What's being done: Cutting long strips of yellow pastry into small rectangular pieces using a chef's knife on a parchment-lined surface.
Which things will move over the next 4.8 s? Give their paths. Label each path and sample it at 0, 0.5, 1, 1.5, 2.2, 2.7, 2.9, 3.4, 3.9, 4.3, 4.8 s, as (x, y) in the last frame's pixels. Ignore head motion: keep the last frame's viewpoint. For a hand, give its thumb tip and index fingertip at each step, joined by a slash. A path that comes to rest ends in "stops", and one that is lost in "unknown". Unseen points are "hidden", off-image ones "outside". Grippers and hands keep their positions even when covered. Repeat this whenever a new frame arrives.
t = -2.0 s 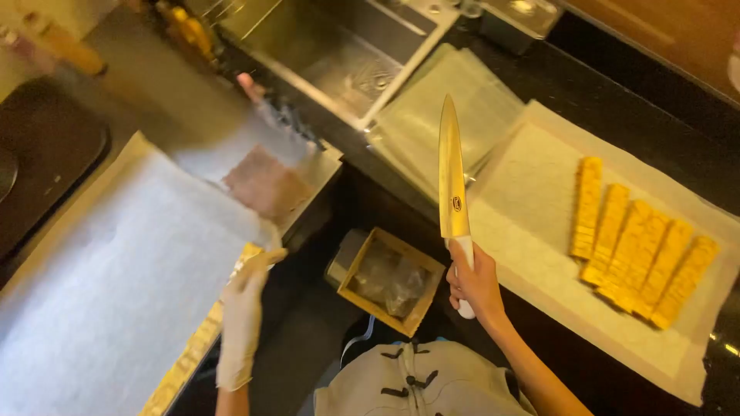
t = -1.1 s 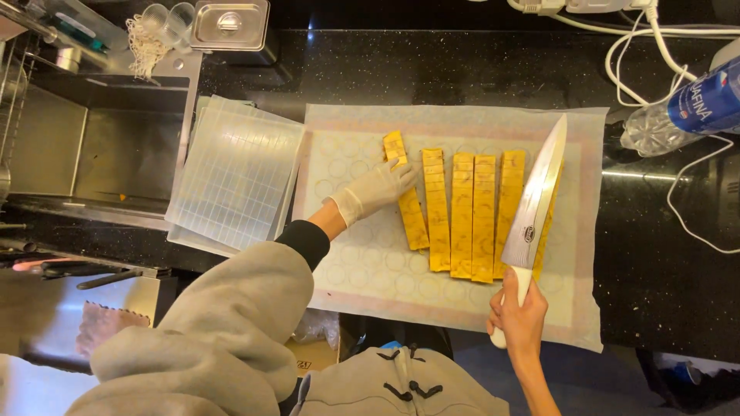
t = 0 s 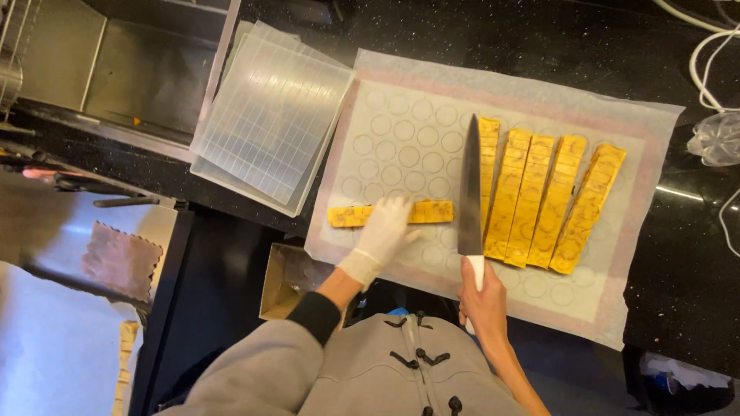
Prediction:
chef's knife with white handle: (471, 224) (453, 218) (447, 212) (446, 203) (447, 194) (441, 196) (442, 195) (440, 195) (439, 205) (438, 207) (431, 195)
left hand: (424, 234)/(413, 197) (433, 227)/(431, 197) (434, 227)/(433, 198) (436, 227)/(438, 197) (428, 228)/(428, 198) (429, 227)/(428, 197) (431, 226)/(429, 196) (431, 226)/(429, 196) (432, 227)/(432, 199) (432, 224)/(430, 196) (419, 226)/(416, 196)
right hand: (464, 261)/(460, 279) (449, 253)/(448, 275) (445, 257)/(451, 267) (442, 245)/(453, 250) (440, 240)/(449, 249) (438, 239)/(445, 253) (439, 238)/(445, 253) (436, 236)/(441, 252) (435, 249)/(443, 259) (438, 252)/(445, 261) (425, 236)/(432, 260)

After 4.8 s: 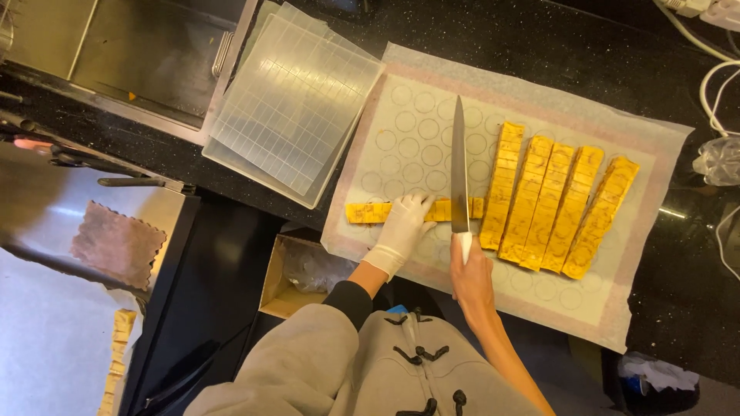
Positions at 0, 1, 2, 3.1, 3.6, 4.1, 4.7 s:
chef's knife with white handle: (460, 195) (448, 202) (443, 199) (439, 200) (453, 187) (436, 201) (432, 201)
left hand: (435, 226)/(434, 196) (437, 227)/(437, 199) (426, 225)/(423, 199) (429, 223)/(425, 197) (417, 226)/(415, 201) stops
right hand: (452, 236)/(456, 260) (447, 239)/(454, 248) (441, 241)/(443, 258) (438, 244)/(447, 250) (451, 227)/(454, 246) (439, 240)/(442, 259) (435, 245)/(444, 254)

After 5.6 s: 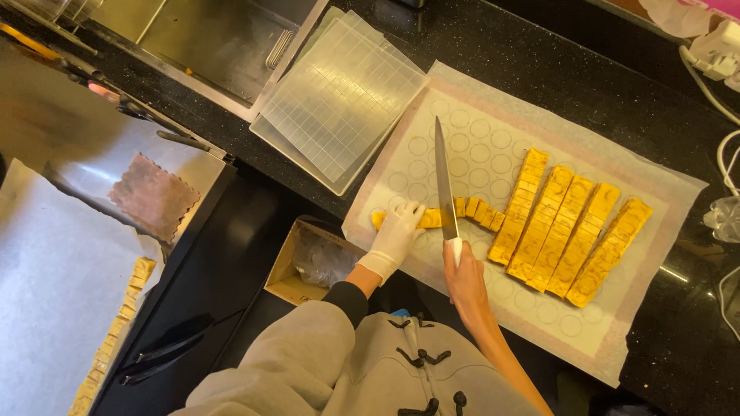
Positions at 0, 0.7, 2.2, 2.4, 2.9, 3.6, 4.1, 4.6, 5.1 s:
chef's knife with white handle: (447, 206) (446, 218) (440, 211) (440, 215) (440, 221) (432, 206) (432, 219) (433, 222) (429, 217)
right hand: (446, 244)/(449, 263) (443, 259)/(451, 269) (439, 252)/(445, 264) (439, 256)/(447, 267) (440, 264)/(453, 270) (434, 246)/(440, 262) (432, 261)/(442, 270) (432, 263)/(443, 272) (433, 256)/(442, 269)

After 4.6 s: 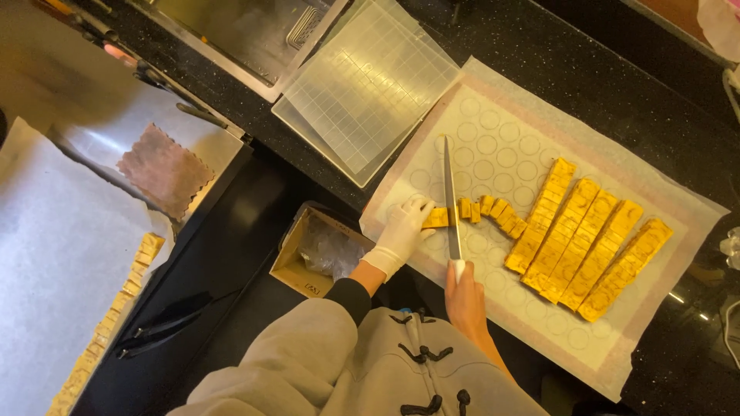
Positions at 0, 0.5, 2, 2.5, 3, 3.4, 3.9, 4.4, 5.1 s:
right hand: (447, 265)/(458, 275) (450, 259)/(457, 272) (443, 267)/(454, 274) (456, 255)/(460, 263) (450, 255)/(457, 251) (448, 259)/(457, 257) (444, 269)/(453, 265) (452, 280)/(461, 273) (446, 266)/(452, 267)

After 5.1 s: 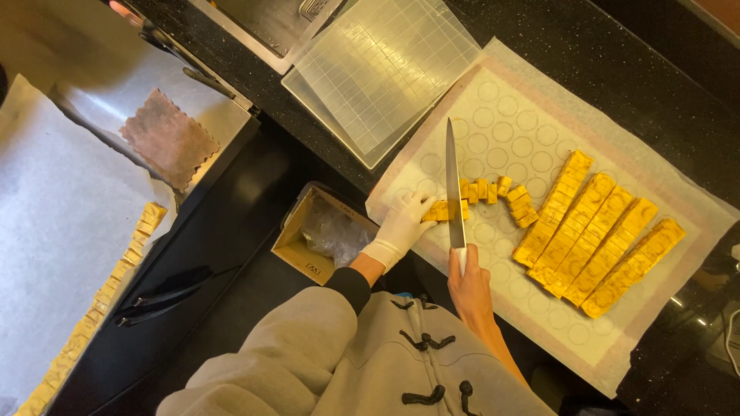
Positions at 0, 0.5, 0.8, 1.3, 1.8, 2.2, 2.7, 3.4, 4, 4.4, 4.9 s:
right hand: (452, 254)/(458, 256) (450, 271)/(456, 266) (452, 277)/(457, 269) (445, 252)/(461, 239) (451, 258)/(462, 260) (446, 245)/(455, 249) (447, 254)/(455, 249) (442, 261)/(458, 251) (443, 265)/(457, 254) (440, 261)/(451, 258) (441, 256)/(449, 257)

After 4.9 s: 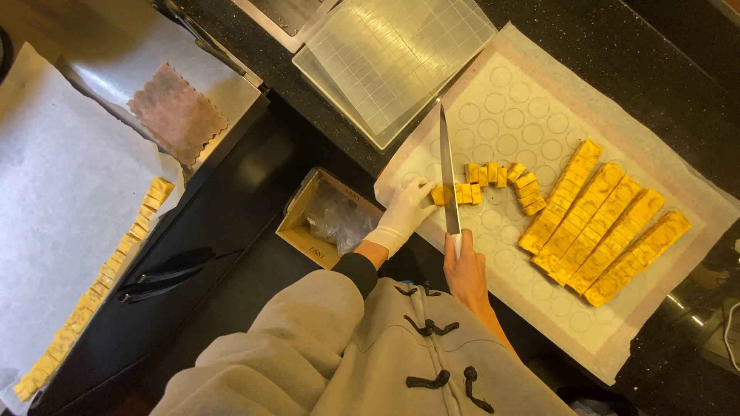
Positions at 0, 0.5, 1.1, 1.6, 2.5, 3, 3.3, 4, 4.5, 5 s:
chef's knife with white handle: (450, 199) (450, 199) (451, 220) (447, 198) (563, 209) (531, 209) (536, 204) (532, 215) stops
long yellow pastry strip: (442, 195) (443, 195) (443, 197) (440, 197) (457, 195) (459, 200) (461, 199) (466, 197) stops
left hand: (438, 208)/(438, 183) (439, 208)/(440, 183) (441, 209)/(440, 184) (441, 209)/(438, 187) (477, 210)/(463, 181) (479, 208)/(466, 185) (483, 206)/(471, 178) (485, 202)/(480, 170) (486, 203)/(475, 177) (486, 201)/(471, 181)
right hand: (449, 239)/(457, 241) (448, 241)/(456, 239) (446, 259)/(457, 246) (445, 239)/(461, 231) (548, 248)/(545, 265) (526, 249)/(533, 268) (531, 241)/(537, 263) (527, 254)/(534, 272) stops

